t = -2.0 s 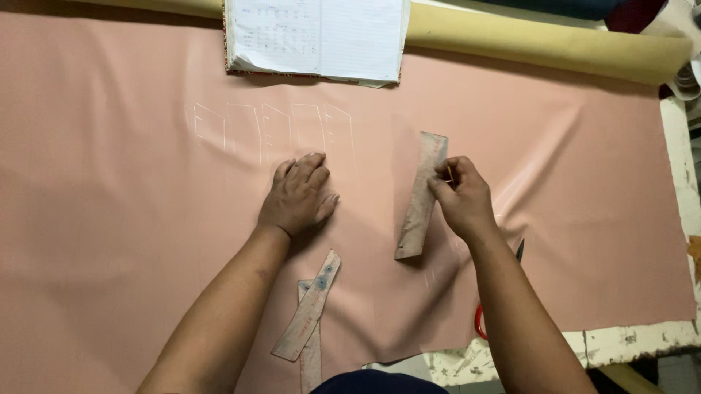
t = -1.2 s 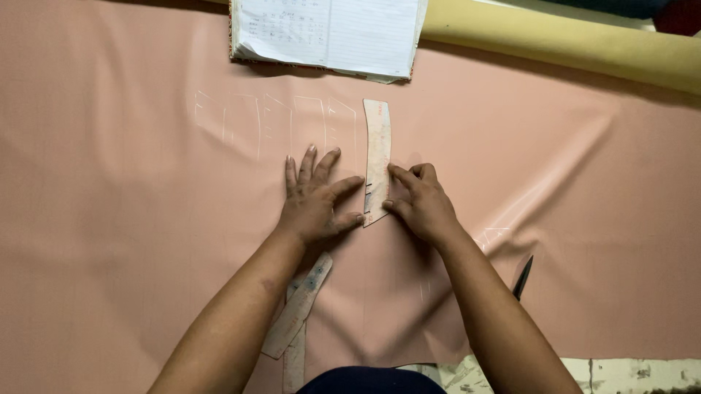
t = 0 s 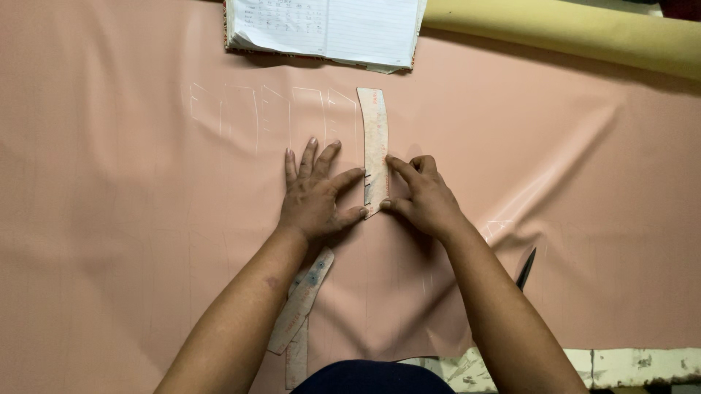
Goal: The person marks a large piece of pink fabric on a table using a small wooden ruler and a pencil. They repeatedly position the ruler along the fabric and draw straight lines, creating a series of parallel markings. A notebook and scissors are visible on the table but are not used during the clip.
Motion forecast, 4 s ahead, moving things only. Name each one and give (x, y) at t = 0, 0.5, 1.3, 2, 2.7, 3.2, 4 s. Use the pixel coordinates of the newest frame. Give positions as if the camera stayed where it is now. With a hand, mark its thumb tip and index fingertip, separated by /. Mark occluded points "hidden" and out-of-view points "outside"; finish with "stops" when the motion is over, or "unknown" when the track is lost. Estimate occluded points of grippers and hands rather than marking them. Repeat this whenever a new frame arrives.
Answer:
thin marking pencil: hidden hidden hidden hidden (407, 160) (365, 196) (368, 183)
left hand: (367, 215)/(363, 172) (368, 215)/(363, 173) (366, 212)/(363, 172) (368, 213)/(367, 170) (369, 208)/(375, 189) (401, 231)/(400, 209) (395, 230)/(400, 217)
right hand: (384, 207)/(390, 159) (382, 207)/(389, 159) (382, 206)/(389, 159) (386, 206)/(389, 159) (394, 172)/(398, 150) (361, 205)/(363, 203) (366, 185)/(371, 186)

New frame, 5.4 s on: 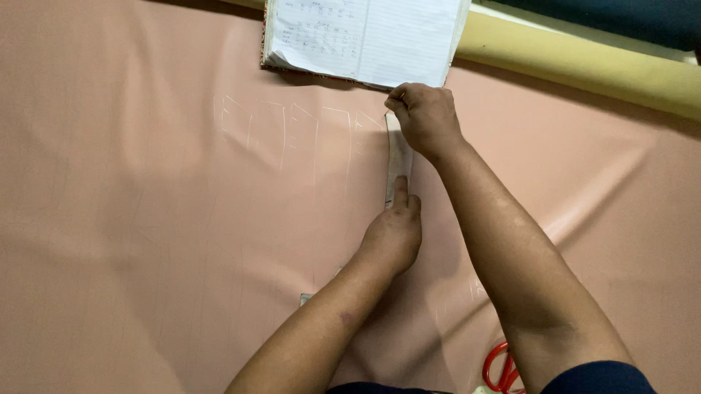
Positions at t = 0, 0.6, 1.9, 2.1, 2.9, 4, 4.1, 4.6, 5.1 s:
notched beige template ruler: (399, 170) (398, 169) (400, 177) (390, 165) (440, 186) (430, 186) stops
thin marking pencil: (390, 106) (414, 111) (449, 233) (490, 235) (469, 217) (453, 221) (453, 221) (452, 221) (459, 189)
left hand: (403, 226)/(408, 204) (400, 216)/(405, 190) (408, 232)/(395, 191) (385, 212)/(365, 185) (417, 230)/(419, 195) (411, 216)/(418, 198) (416, 229)/(416, 199) (418, 233)/(418, 197) (433, 239)/(430, 222)
right hand: (388, 100)/(392, 101) (416, 103)/(419, 105) (450, 233)/(440, 236) (481, 238)/(467, 227) (444, 218)/(446, 211) (436, 226)/(441, 208) (436, 226)/(441, 208) (436, 226)/(441, 206) (462, 196)/(456, 189)

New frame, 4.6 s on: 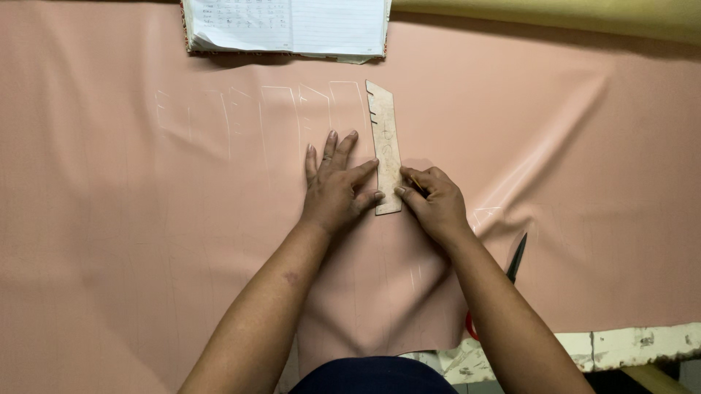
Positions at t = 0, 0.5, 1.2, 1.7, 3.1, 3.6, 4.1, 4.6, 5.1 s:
thin marking pencil: (415, 182) (410, 147) (374, 184) (377, 110) (372, 73) (372, 73) (367, 70) (372, 74) (401, 97)
left hand: (382, 199)/(377, 164) (400, 204)/(396, 187) (404, 229)/(409, 210) (409, 191)/(394, 162) (403, 198)/(398, 190) (401, 197)/(400, 188) (400, 194)/(400, 175) (397, 195)/(395, 181) (383, 188)/(388, 170)
right hand: (399, 190)/(403, 169) (413, 153)/(408, 148) (371, 184)/(375, 184) (379, 110)/(383, 111) (371, 68)/(377, 69) (372, 64)/(378, 66) (365, 64)/(371, 66) (375, 68)/(377, 67) (400, 96)/(403, 95)

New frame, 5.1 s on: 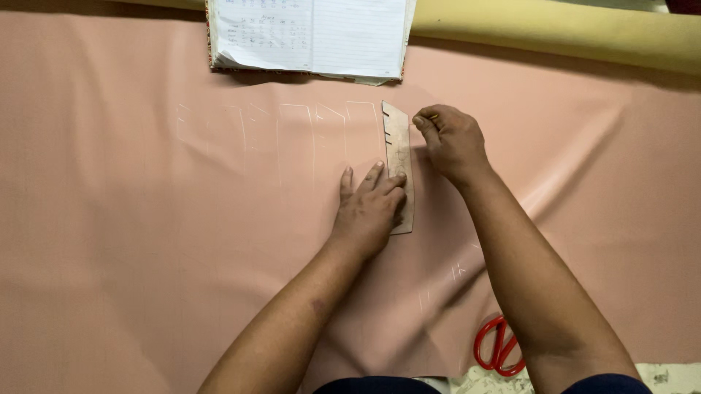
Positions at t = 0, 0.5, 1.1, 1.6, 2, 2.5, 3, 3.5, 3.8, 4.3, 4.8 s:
notched beige template ruler: (399, 167) (400, 169) (398, 170) (395, 167) (426, 181) (471, 191) (464, 204) (464, 204) (449, 186) (440, 166) (436, 168)
thin marking pencil: (417, 120) (420, 232) (413, 231) (427, 182) (453, 191) (555, 185) (515, 199) (478, 213) (457, 221) (460, 200) hidden
left hand: (396, 210)/(402, 192) (398, 220)/(399, 201) (397, 219)/(396, 193) (398, 218)/(394, 182) (400, 213)/(389, 170) (402, 212)/(395, 174) (408, 222)/(402, 178) (417, 232)/(420, 195) (425, 234)/(428, 198) (416, 198)/(423, 181) (409, 196)/(422, 183)
right hand: (417, 120)/(419, 119) (423, 234)/(427, 233) (416, 230)/(414, 231) (405, 185)/(414, 183) (432, 200)/(444, 188) (534, 191)/(542, 171) (669, 299)/(695, 297) (509, 258)/(517, 239) (436, 251)/(459, 193) (446, 224)/(452, 173) (443, 226)/(447, 177)

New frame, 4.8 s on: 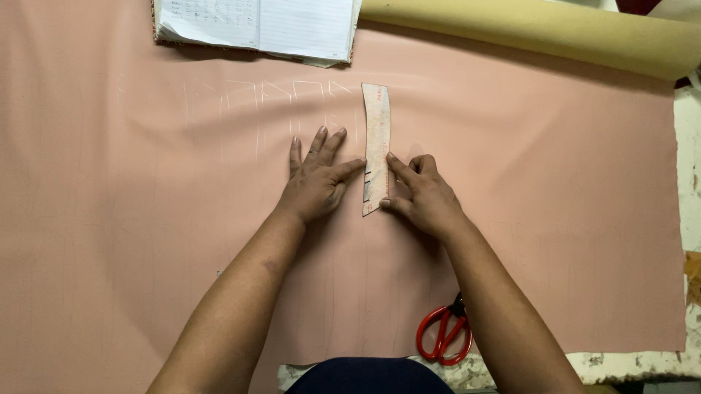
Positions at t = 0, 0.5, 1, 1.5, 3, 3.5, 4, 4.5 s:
notched beige template ruler: (377, 148) (376, 148) (376, 148) (376, 147) (377, 144) (372, 143) (371, 137) (376, 121)
thin marking pencil: hidden hidden hidden hidden (366, 174) (364, 156) (358, 103) (360, 74)
left hand: (350, 175)/(365, 163) (364, 193)/(362, 162) (366, 202)/(363, 161) (364, 198)/(364, 161) (401, 213)/(404, 196) (396, 214)/(396, 188) (388, 167)/(367, 142) (371, 174)/(373, 110)
right hand: (382, 205)/(389, 157) (382, 205)/(388, 157) (382, 204)/(389, 157) (382, 204)/(389, 158) (367, 175)/(372, 175) (366, 155)/(370, 157) (358, 99)/(364, 101) (360, 68)/(367, 69)

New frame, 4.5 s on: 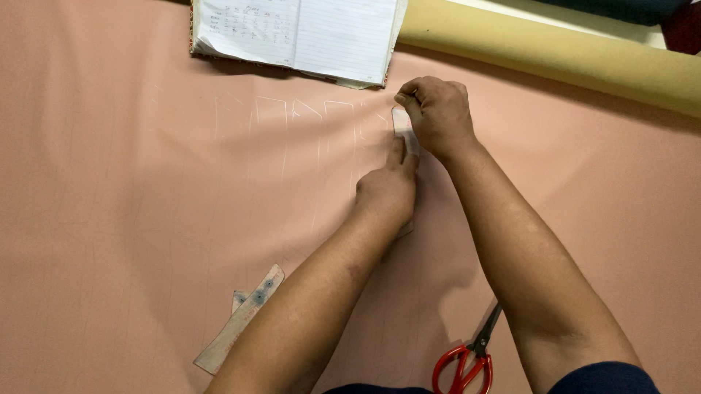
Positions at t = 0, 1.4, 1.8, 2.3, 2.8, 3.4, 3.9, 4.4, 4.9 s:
notched beige template ruler: (410, 151) (408, 175) (393, 158) (437, 224) (442, 183) stops
thin marking pencil: (398, 102) (397, 246) (478, 244) (483, 247) (474, 214) (464, 214) stops
left hand: (400, 205)/(407, 138) (401, 218)/(403, 170) (395, 205)/(378, 171) (409, 193)/(410, 195) (421, 225)/(427, 195) (425, 226)/(427, 195) (426, 229)/(426, 197) (417, 218)/(423, 195) (420, 224)/(426, 197)
right hand: (399, 96)/(405, 97) (402, 248)/(402, 247) (470, 246)/(453, 235) (469, 239)/(453, 241) (453, 217)/(454, 211) (448, 217)/(455, 206) (444, 223)/(452, 203) stops

